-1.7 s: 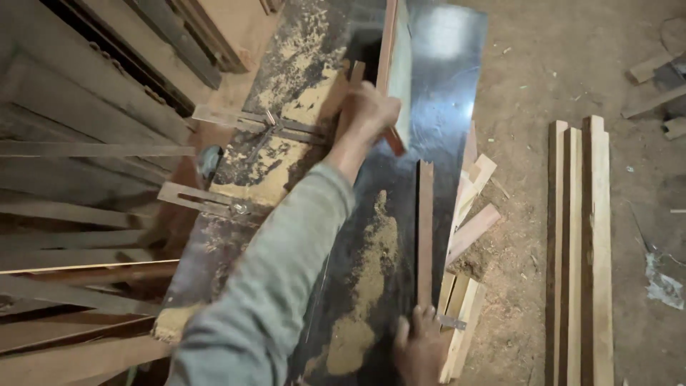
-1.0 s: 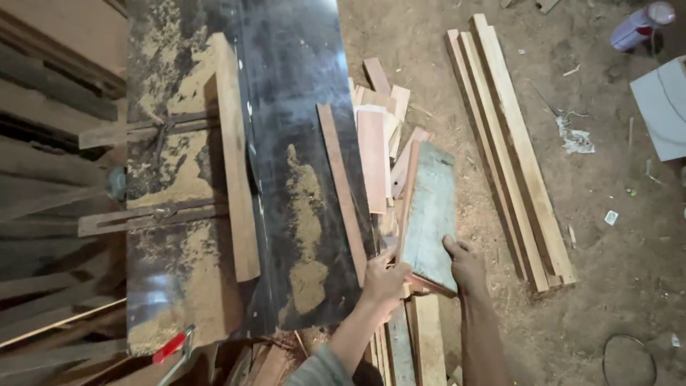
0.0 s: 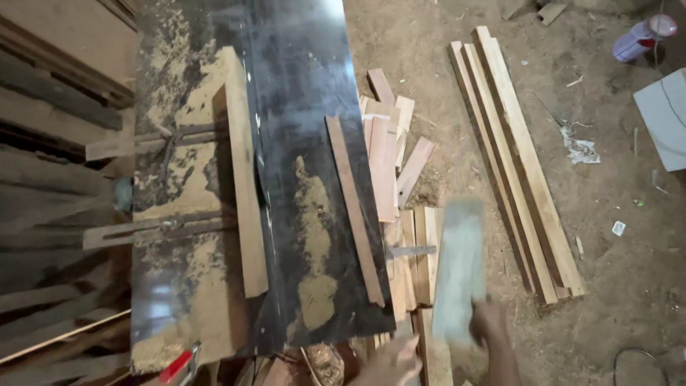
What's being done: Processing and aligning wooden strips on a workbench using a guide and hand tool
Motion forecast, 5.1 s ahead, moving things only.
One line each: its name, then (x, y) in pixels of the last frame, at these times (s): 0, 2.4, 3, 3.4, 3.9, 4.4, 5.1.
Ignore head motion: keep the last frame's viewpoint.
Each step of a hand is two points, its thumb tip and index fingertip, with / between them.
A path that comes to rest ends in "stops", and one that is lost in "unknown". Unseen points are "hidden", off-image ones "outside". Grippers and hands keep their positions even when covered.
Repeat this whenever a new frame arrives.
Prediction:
pale wooden plank: (434, 354) (434, 354) outside outside outside (242, 365) (259, 315)
left hand: (420, 347)/(415, 337) (344, 324)/(344, 313) outside outside outside outside outside
right hand: (484, 329)/(476, 299) (372, 381)/(381, 378) outside outside (284, 382)/(296, 342) (274, 325)/(287, 302) (268, 286)/(278, 267)

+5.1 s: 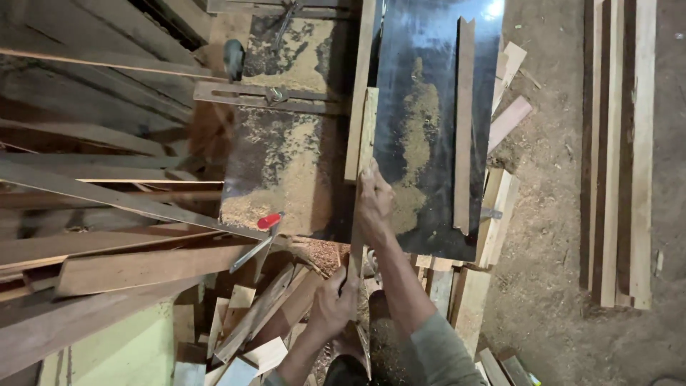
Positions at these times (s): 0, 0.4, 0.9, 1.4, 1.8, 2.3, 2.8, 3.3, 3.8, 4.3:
pale wooden plank: (363, 188) (360, 183) (361, 172) (362, 160) (363, 148) (365, 137) (365, 127) (365, 118) (366, 109) (370, 105)
left hand: (356, 277)/(346, 274) (359, 261)/(359, 262) (364, 270)/(347, 229) (350, 285)/(364, 233) (341, 268)/(361, 227) (348, 264)/(353, 234) (344, 248)/(350, 224) (350, 233)/(354, 217) (349, 223)/(356, 206) (358, 212)/(363, 181)
right hand: (366, 170)/(372, 162) (369, 158)/(373, 150) (370, 146)/(374, 139) (370, 139)/(373, 130) (370, 133)/(371, 122) (362, 172)/(368, 163) (362, 156)/(368, 148) (363, 146)/(368, 138) (365, 134)/(370, 128) (414, 141)/(424, 137)

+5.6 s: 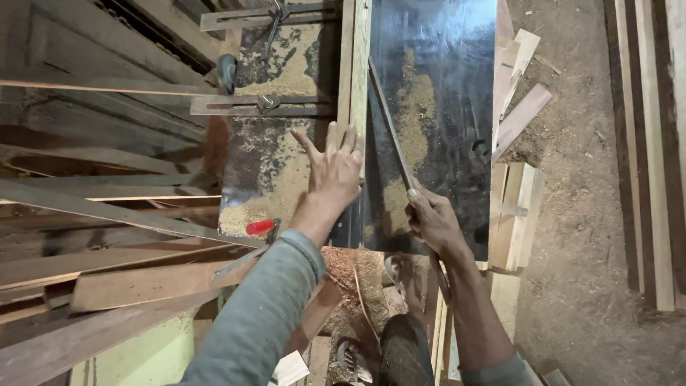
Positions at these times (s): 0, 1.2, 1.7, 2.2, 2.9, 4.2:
pale wooden plank: (360, 70) (358, 14) (353, 10) (358, 1) outside outside
notched wooden push stick: (409, 180) (406, 149) (411, 135) (409, 119) (421, 127) (446, 82)
left hand: (357, 181)/(360, 140) (363, 149)/(362, 109) (363, 141)/(363, 99) (364, 133)/(362, 91) (372, 118)/(370, 73) (369, 91)/(368, 50)
right hand: (412, 192)/(402, 183) (410, 157)/(406, 177) (418, 146)/(410, 154) (417, 133)/(407, 131) (432, 140)/(418, 134) (452, 89)/(437, 86)

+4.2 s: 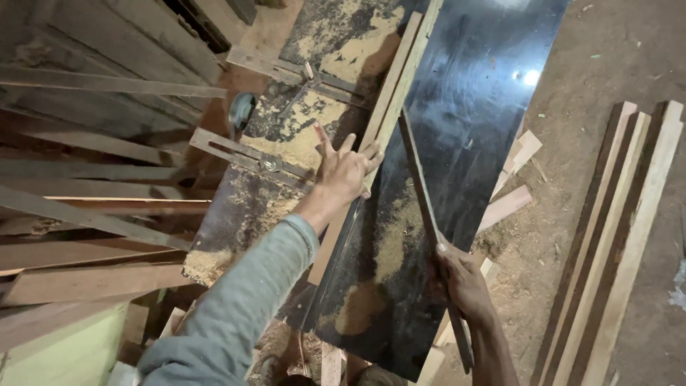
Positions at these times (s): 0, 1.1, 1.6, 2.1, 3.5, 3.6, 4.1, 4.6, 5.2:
pale wooden plank: (406, 75) (419, 42) (428, 33) hidden (313, 318) (318, 311) (333, 268) (335, 259) (341, 247)
notched wooden push stick: (435, 238) (434, 181) (438, 293) (437, 264) (422, 299) stops
left hand: (368, 195)/(381, 155) (395, 133)/(401, 89) (427, 98)/(416, 61) unknown
right hand: (438, 245)/(427, 228) (437, 184)/(429, 197) (430, 359)/(435, 336) (418, 312)/(445, 301) (318, 308)/(318, 337) (319, 299)/(323, 315) (332, 263)/(339, 257) (339, 249)/(338, 251) (343, 235)/(347, 233)

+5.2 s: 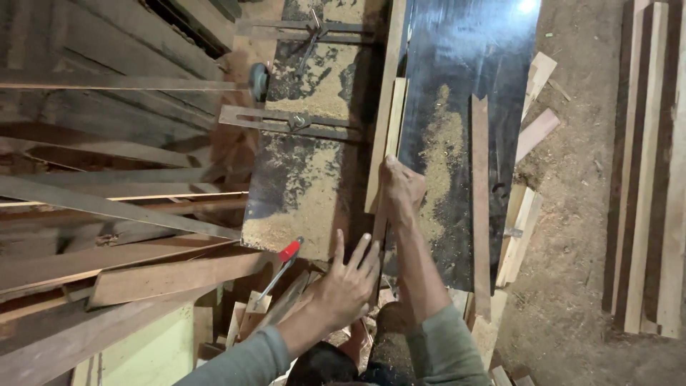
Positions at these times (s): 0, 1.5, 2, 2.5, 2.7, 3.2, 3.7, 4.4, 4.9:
pale wooden plank: (388, 172) (394, 131) (398, 117) (400, 115) (401, 113) (406, 101) (406, 97) (403, 91) (406, 81)
notched wooden push stick: (480, 206) (480, 206) (480, 206) (474, 208) (456, 271) (447, 250) (446, 247) (444, 242) (445, 230)
left hand: (370, 310)/(382, 259) (373, 257)/(375, 231) (381, 247)/(386, 200) (385, 232)/(387, 184) (386, 226)/(390, 176) (391, 211)/(395, 161) (390, 193)/(396, 144) (395, 175)/(400, 125) (400, 162)/(404, 111)
right hand: (388, 158)/(390, 160) (388, 163)/(391, 160) (414, 176)/(412, 171) (462, 238)/(470, 225) (451, 261)/(449, 242) (446, 255)/(435, 249) (442, 253)/(431, 260) (438, 250)/(426, 257) (440, 236)/(425, 229)

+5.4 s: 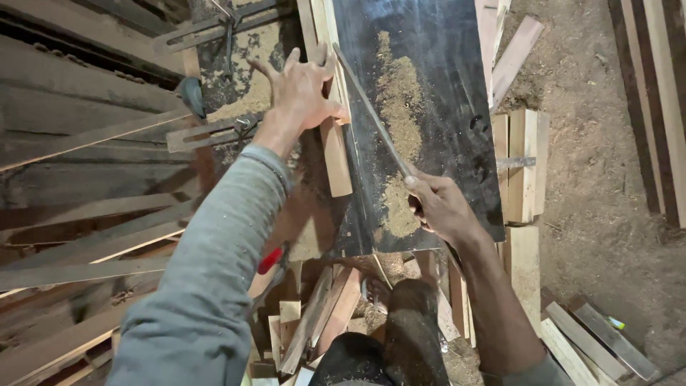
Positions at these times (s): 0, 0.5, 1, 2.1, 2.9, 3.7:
pale wooden plank: (325, 32) (321, 18) outside outside outside (558, 1)
notched wooden push stick: (407, 172) (401, 150) (399, 112) (443, 84) (472, 94) (472, 94)
left hand: (352, 115)/(337, 55) (345, 99)/(333, 42) (345, 81)/(329, 24) outside (512, 77)/(497, 56) (545, 148)/(506, 103)
right hand: (407, 180)/(399, 168) (403, 158)/(399, 177) (395, 127)/(401, 152) (445, 145)/(455, 125) (527, 29)/(534, 37) (521, 74)/(539, 81)

